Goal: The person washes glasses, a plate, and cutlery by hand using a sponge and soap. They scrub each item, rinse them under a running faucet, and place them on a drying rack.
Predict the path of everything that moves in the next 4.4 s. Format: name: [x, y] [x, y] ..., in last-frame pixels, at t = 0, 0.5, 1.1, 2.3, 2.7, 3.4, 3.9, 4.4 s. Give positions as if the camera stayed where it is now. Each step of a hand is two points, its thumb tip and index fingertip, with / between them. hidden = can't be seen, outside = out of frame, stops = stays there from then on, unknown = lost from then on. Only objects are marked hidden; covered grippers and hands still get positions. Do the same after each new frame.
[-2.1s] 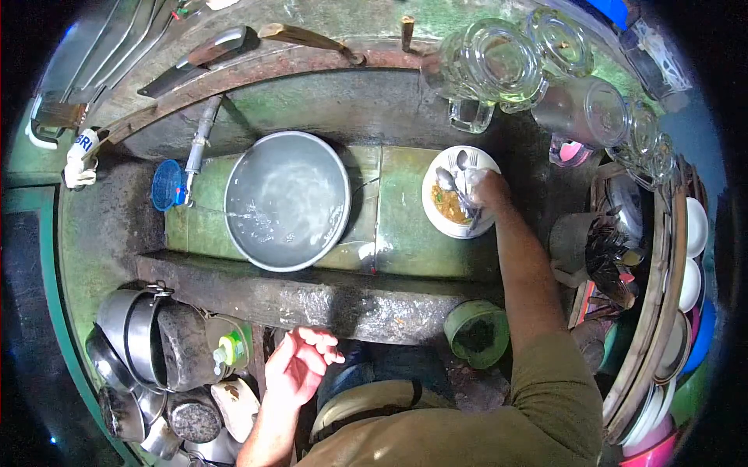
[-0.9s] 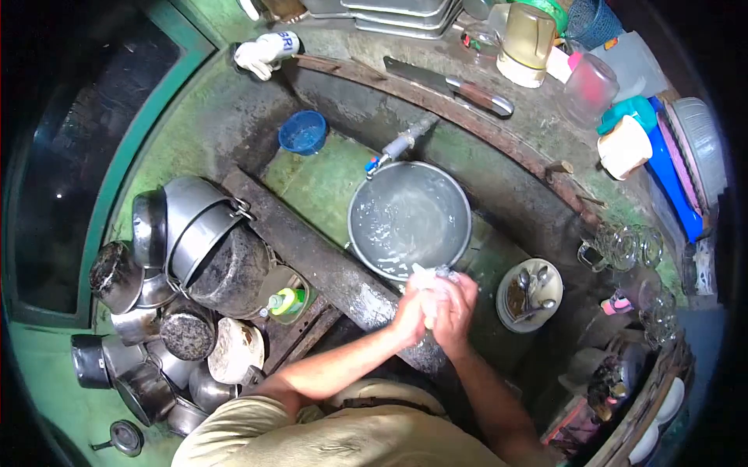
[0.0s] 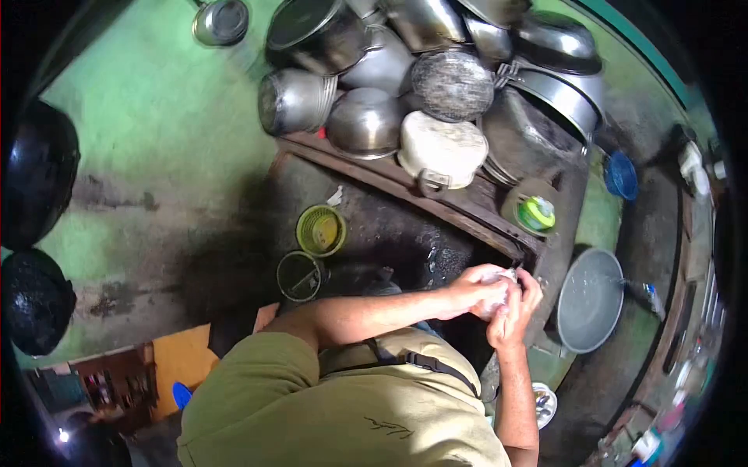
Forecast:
crumpled white tissue: [499, 288] [285, 274] hidden hidden hidden hidden hidden hidden
left hand: [502, 284]/[507, 275] [293, 275]/[287, 269] [292, 277]/[286, 276] [454, 268]/[458, 259] [453, 267]/[457, 260] [447, 263]/[451, 255] [492, 284]/[497, 278] [521, 293]/[524, 288]
right hand: [501, 304]/[507, 281] [379, 247]/[388, 234] [481, 298]/[484, 299] [537, 409]/[532, 421] [525, 414]/[526, 419] [530, 402]/[530, 408] [534, 413]/[535, 415] [532, 408]/[535, 408]

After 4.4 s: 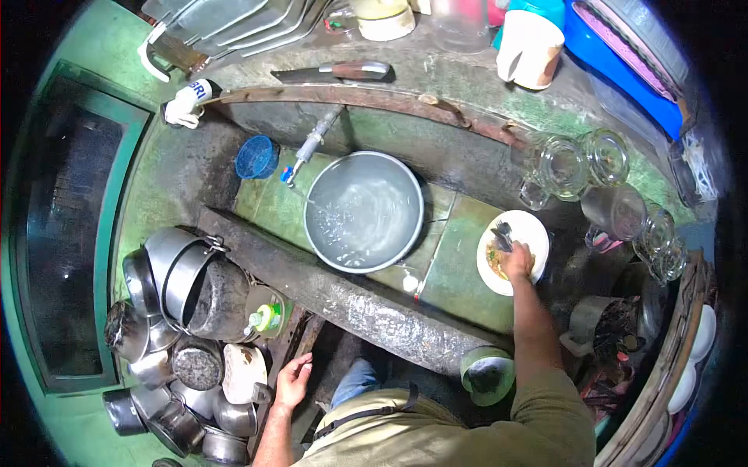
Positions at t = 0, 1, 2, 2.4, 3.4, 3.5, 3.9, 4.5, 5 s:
bunch of metal spoons and forks: [504, 241] [354, 235] [429, 278] [439, 311] [342, 283] [342, 274] [345, 270] [315, 233] [298, 234]
green scouring sponge: [485, 377] [485, 377] [489, 391] [506, 396] [453, 250] [426, 264] [440, 253] [344, 266] [368, 249]
left hand: [308, 366]/[309, 357] [356, 210]/[358, 221] [438, 288]/[437, 292] [445, 325]/[443, 324] [352, 300]/[360, 294] [353, 293]/[360, 287] [353, 290]/[361, 288] [331, 243]/[336, 249] [305, 238]/[310, 235]
right hand: [510, 254]/[513, 247] [361, 271]/[378, 260] [510, 390]/[512, 381] [513, 390]/[521, 381] [445, 236]/[454, 234] [431, 244]/[435, 242] [442, 234]/[445, 231] [334, 273]/[341, 266] [360, 240]/[365, 240]

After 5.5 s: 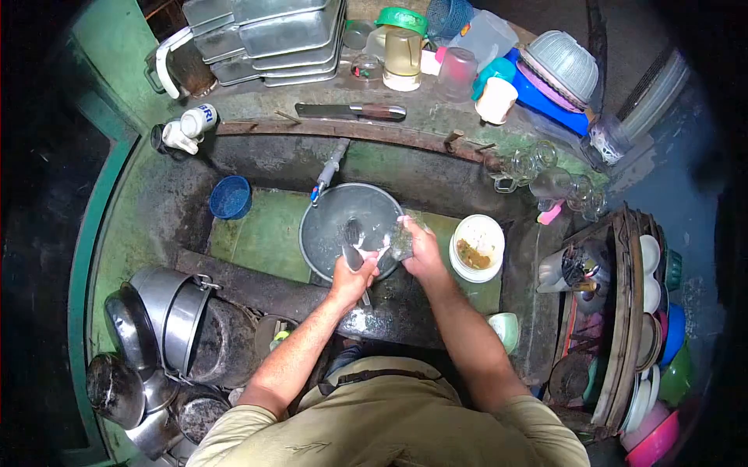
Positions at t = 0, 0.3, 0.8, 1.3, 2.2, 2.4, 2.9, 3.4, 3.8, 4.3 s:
bunch of metal spoons and forks: [356, 253] [372, 260] [376, 254] [375, 255] [354, 266] [357, 265] [354, 247] [366, 251] [375, 249] [376, 260]
green scouring sponge: [401, 241] [401, 233] [401, 232] [397, 251] [383, 242] [396, 241] [387, 279] [406, 278] [402, 259] [425, 222]
left hand: [375, 263]/[376, 260] [389, 266]/[388, 272] [390, 261]/[390, 275] [382, 262]/[387, 266] [363, 264]/[371, 262] [369, 264]/[376, 267] [375, 253]/[372, 250] [378, 255]/[380, 256] [389, 258]/[389, 261] [393, 272]/[397, 275]
right hand: [402, 220]/[396, 219] [406, 221]/[409, 215] [409, 219]/[416, 214] [396, 240]/[392, 239] [381, 238]/[383, 223] [392, 232]/[396, 228] [381, 284]/[384, 270] [397, 277]/[396, 273] [399, 251]/[402, 243] [412, 219]/[419, 216]

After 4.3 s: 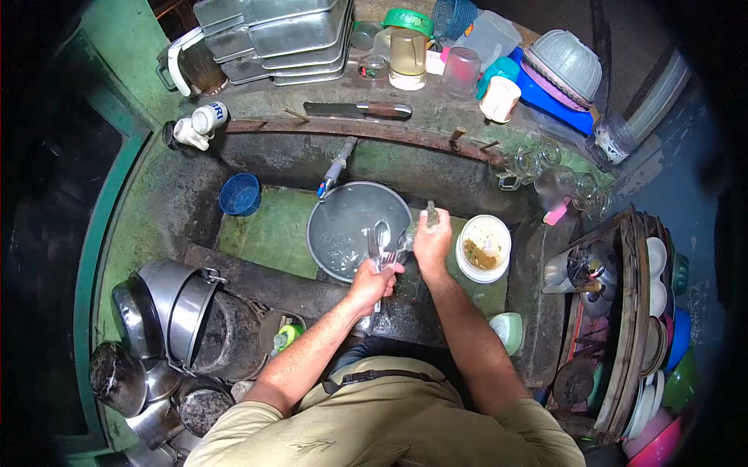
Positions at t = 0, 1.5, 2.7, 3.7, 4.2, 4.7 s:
bunch of metal spoons and forks: [380, 255] [343, 235] [374, 249] [380, 249] [352, 234] [347, 229]
green scouring sponge: [429, 218] [377, 269] [399, 236] [394, 265] [384, 280] [383, 273]
left hand: [397, 267]/[400, 270] [363, 232]/[364, 242] [387, 269]/[390, 268] [387, 265]/[390, 263] [365, 237]/[366, 243] [366, 237]/[367, 237]
right hand: [416, 215]/[423, 212] [375, 272]/[373, 265] [397, 226]/[407, 217] [401, 240]/[397, 244] [374, 269]/[378, 267] [374, 262]/[376, 265]

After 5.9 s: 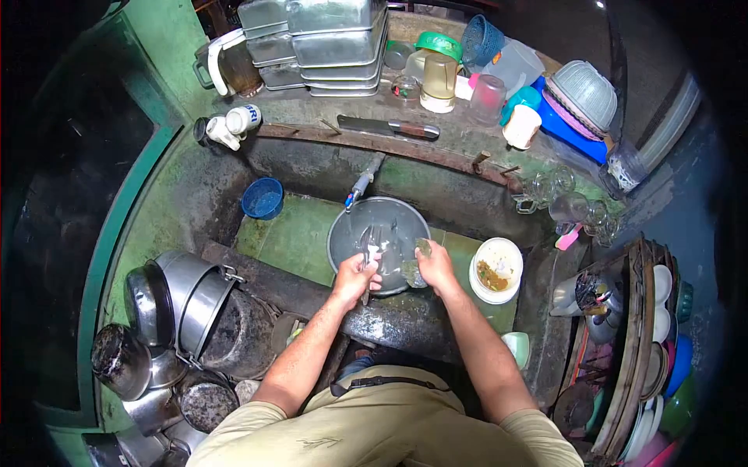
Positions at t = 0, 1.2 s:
bunch of metal spoons and forks: [369, 253] [402, 265]
left hand: [376, 263]/[379, 258] [407, 284]/[412, 280]
right hand: [417, 250]/[420, 244] [420, 243]/[431, 234]

